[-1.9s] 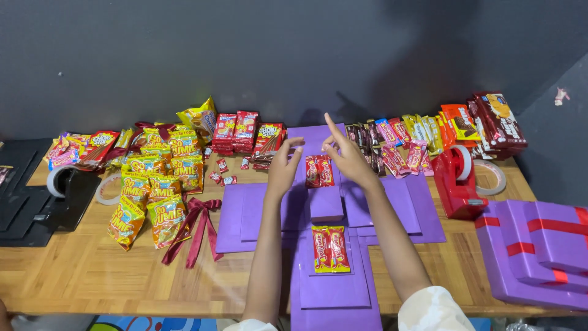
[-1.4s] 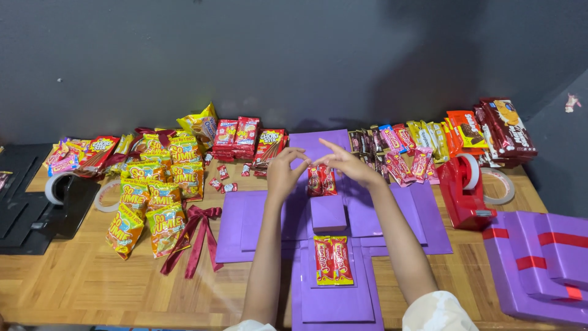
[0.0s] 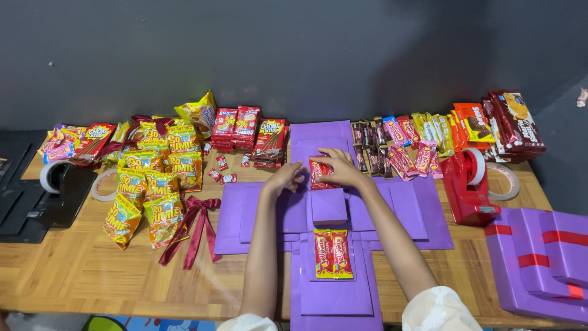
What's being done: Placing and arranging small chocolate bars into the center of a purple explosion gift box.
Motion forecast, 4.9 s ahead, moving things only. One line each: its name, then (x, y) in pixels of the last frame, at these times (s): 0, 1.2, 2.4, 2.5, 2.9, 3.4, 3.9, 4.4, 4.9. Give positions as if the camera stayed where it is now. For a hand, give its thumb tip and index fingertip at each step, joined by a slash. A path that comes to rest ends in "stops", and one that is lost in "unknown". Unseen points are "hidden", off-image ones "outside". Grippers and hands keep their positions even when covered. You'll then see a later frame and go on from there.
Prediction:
left hand: (302, 161)/(306, 171) (301, 164)/(306, 173) (290, 160)/(294, 170) (290, 160)/(294, 167) (303, 165)/(304, 181) (303, 163)/(301, 174) (299, 180)/(306, 178) (301, 183)/(309, 176) (306, 189)/(311, 176)
right hand: (313, 182)/(310, 160) (313, 182)/(310, 159) (312, 181)/(311, 170) (311, 181)/(311, 170) (311, 182)/(312, 170) (311, 182)/(311, 170) (328, 152)/(320, 149) (350, 163)/(342, 166) (354, 180)/(342, 170)

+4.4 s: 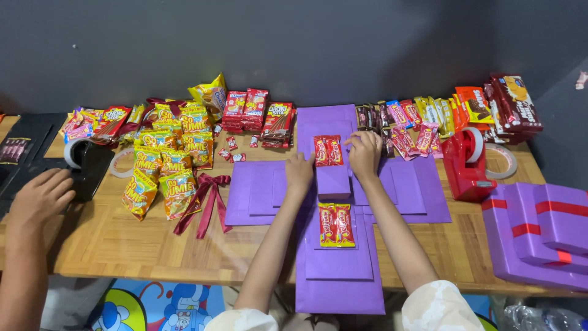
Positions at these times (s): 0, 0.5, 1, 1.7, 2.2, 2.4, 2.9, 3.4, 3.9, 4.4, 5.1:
left hand: (307, 161)/(314, 155) (312, 166)/(316, 153) (313, 168)/(316, 152) (313, 165)/(316, 151) (314, 165)/(316, 150) (314, 165)/(316, 150) (313, 164)/(321, 143) (313, 164)/(319, 144) (316, 163)/(324, 148) (315, 166)/(326, 151) (317, 163)/(316, 149)
right hand: (353, 141)/(346, 144) (357, 158)/(346, 149) (352, 163)/(344, 150) (350, 162)/(344, 149) (348, 162)/(340, 151) (350, 162)/(340, 151) (356, 161)/(344, 141) (356, 162)/(345, 142) (356, 163)/(340, 144) (351, 167)/(334, 154) (355, 159)/(345, 149)

